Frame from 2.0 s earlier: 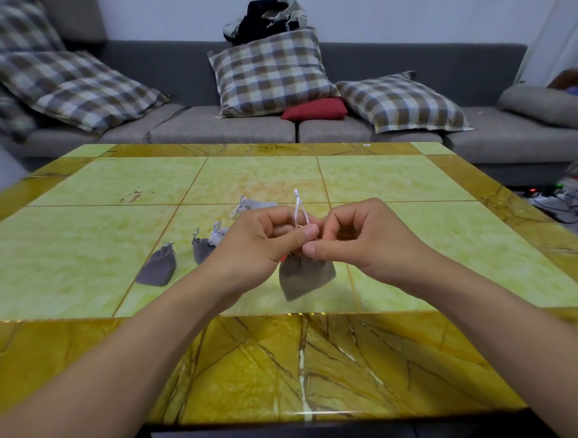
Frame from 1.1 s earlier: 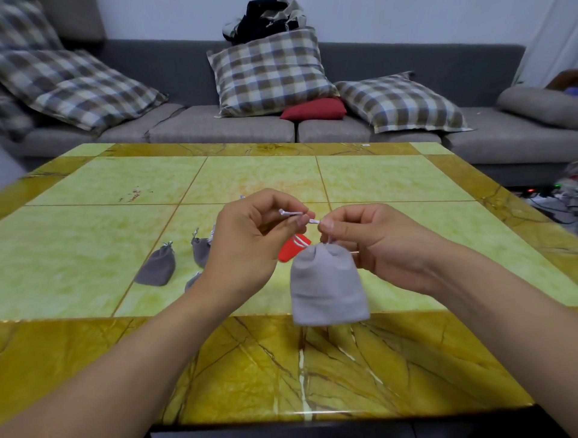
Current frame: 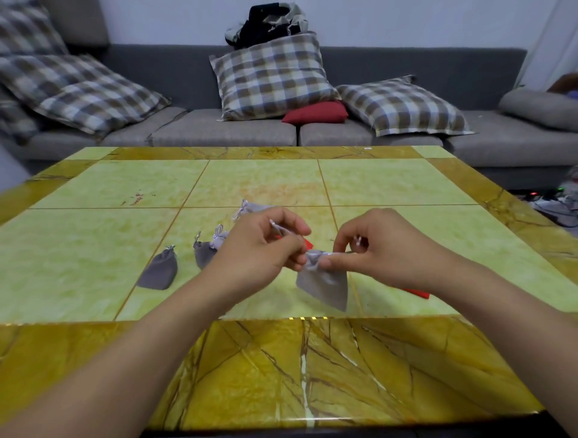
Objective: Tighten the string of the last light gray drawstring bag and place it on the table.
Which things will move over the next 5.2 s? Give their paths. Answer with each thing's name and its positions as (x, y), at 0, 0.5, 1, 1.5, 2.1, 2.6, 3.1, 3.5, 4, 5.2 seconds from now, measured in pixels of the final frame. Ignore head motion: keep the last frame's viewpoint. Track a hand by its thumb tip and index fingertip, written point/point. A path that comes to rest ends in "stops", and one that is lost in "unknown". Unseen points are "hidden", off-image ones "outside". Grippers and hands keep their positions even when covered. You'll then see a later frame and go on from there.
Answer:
light gray drawstring bag: (323, 282) (319, 284) (309, 290) (302, 283) (314, 296) (314, 295) (313, 295) (328, 290) (319, 289) (338, 270)
left hand: (296, 241)/(305, 237) (322, 261)/(317, 273) (311, 239)/(315, 252) (314, 227)/(312, 253) (307, 245)/(314, 246) (312, 244)/(319, 244) (308, 248)/(314, 248) (316, 241)/(321, 238) (305, 244)/(305, 236) (310, 229)/(319, 225)
right hand: (317, 265)/(336, 262) (322, 269)/(333, 272) (323, 244)/(329, 259) (314, 250)/(329, 262) (320, 248)/(319, 252) (323, 243)/(319, 235) (316, 241)/(312, 242) (322, 234)/(323, 236) (320, 248)/(306, 242) (325, 229)/(315, 241)

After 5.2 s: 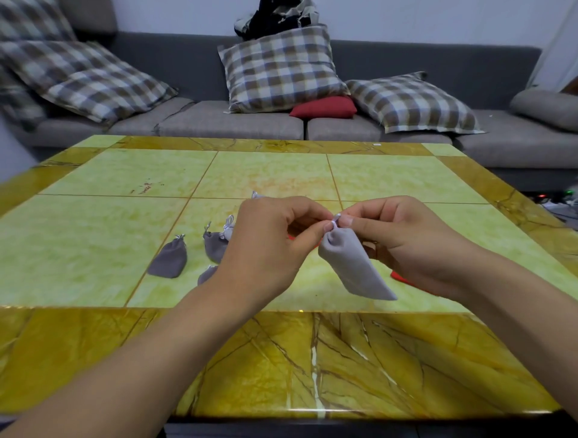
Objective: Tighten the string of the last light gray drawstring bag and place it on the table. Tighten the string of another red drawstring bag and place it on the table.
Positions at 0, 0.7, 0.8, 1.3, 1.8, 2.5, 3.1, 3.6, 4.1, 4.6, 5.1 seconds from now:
light gray drawstring bag: (354, 264) (332, 262) (335, 261) (349, 261) (352, 264) (354, 272) (353, 264) (360, 252) (349, 253) (347, 256) (280, 246)
left hand: (327, 221)/(336, 217) (324, 221)/(330, 210) (323, 219)/(332, 214) (322, 225)/(327, 222) (324, 225)/(332, 221) (322, 245)/(327, 244) (334, 226)/(332, 226) (323, 218)/(321, 219) (319, 213)/(320, 214) (313, 208)/(322, 209) (254, 212)/(260, 216)
right hand: (341, 221)/(331, 234) (335, 228)/(315, 239) (336, 226)/(317, 239) (337, 222)/(325, 244) (338, 221)/(324, 246) (333, 224)/(329, 247) (336, 216)/(329, 231) (348, 205)/(340, 227) (344, 206)/(333, 226) (346, 208)/(339, 227) (387, 232)/(395, 225)

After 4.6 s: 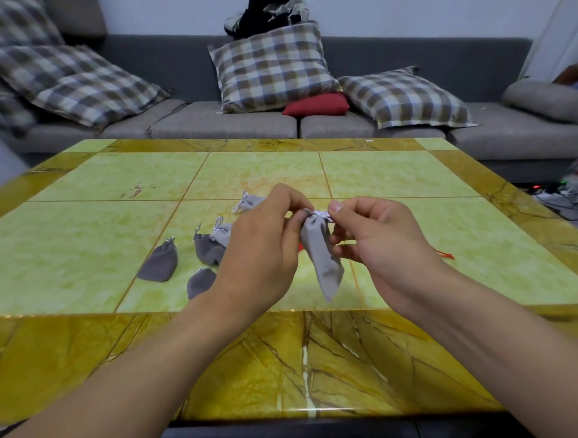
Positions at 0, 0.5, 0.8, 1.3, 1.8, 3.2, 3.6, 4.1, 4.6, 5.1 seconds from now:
light gray drawstring bag: (322, 256) (264, 246) (270, 266) (289, 257) stops
red drawstring bag: hidden (410, 265) (399, 267) (339, 256) (332, 255) (309, 226) (308, 276) (331, 276) (307, 275) (323, 290)
left hand: (299, 207)/(308, 208) (243, 213)/(248, 216) (242, 228)/(260, 203) (246, 228)/(277, 224) (304, 229)/(310, 224) (283, 175)/(295, 190) (306, 201)/(325, 213) (315, 215)/(324, 236) (321, 226)/(319, 224) (316, 227)/(317, 218)
right hand: (332, 206)/(326, 225) (377, 229)/(386, 221) (395, 260)/(404, 252) (333, 238)/(338, 236) (329, 231)/(322, 224) (348, 182)/(363, 202) (339, 191)/(336, 217) (323, 222)/(317, 225) (316, 251)/(316, 247) (317, 233)/(320, 221)

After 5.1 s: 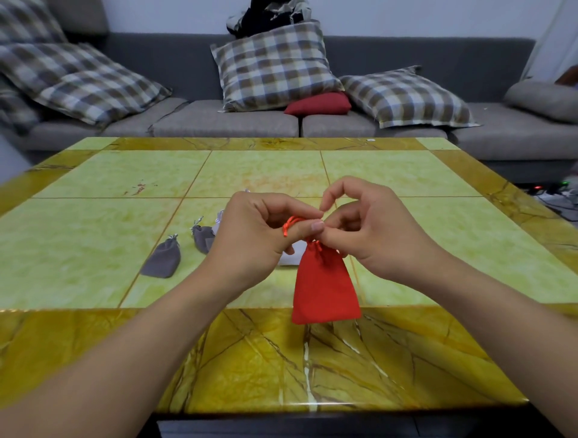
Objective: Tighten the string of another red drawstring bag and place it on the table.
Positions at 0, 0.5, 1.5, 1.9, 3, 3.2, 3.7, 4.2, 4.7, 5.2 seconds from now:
red drawstring bag: (324, 286) (309, 276) (307, 269) (299, 262) (321, 214) (346, 227) (340, 262) (318, 221) (313, 271) (324, 278)
left hand: (318, 225)/(319, 216) (325, 224)/(321, 206) (311, 216)/(319, 205) (315, 217)/(325, 204) (267, 183)/(276, 179) (279, 184)/(284, 181) (316, 246)/(320, 245) (310, 214)/(322, 236) (310, 222)/(319, 224) (309, 230)/(320, 238)
right hand: (319, 231)/(322, 219) (317, 225)/(310, 227) (316, 223)/(307, 208) (316, 227)/(311, 228) (354, 193)/(353, 203) (365, 165)/(354, 175) (316, 230)/(311, 221) (324, 229)/(334, 243) (324, 228)/(322, 230) (318, 229)/(314, 228)

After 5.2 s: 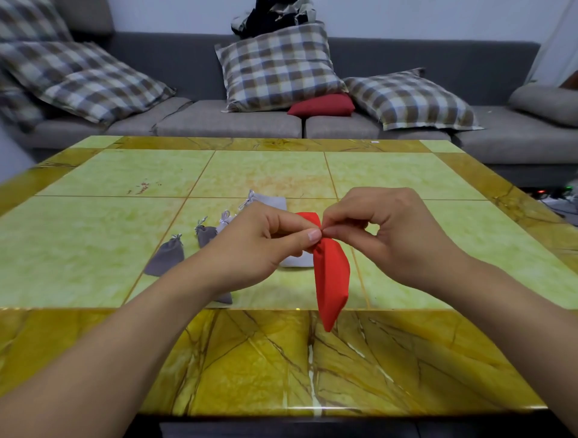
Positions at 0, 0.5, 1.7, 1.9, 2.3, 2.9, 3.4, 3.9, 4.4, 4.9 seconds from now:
red drawstring bag: (331, 281) (322, 282) (340, 289) (347, 275) (339, 265) (330, 262) (320, 270) (341, 265) (341, 278) (329, 272)
left hand: (315, 231)/(327, 240) (318, 235)/(323, 240) (331, 222)/(332, 200) (329, 212)/(334, 201) (311, 206)/(320, 196) (316, 205)/(325, 201) (319, 205)/(321, 196) (321, 212)/(330, 200) (323, 225)/(326, 216) (319, 211)/(322, 209)
right hand: (325, 231)/(321, 230) (324, 229)/(329, 235) (337, 217)/(334, 218) (335, 214)/(336, 217) (328, 215)/(319, 218) (331, 222)/(318, 220) (324, 207)/(315, 230) (330, 209)/(321, 226) (322, 221)/(312, 232) (325, 219)/(315, 219)

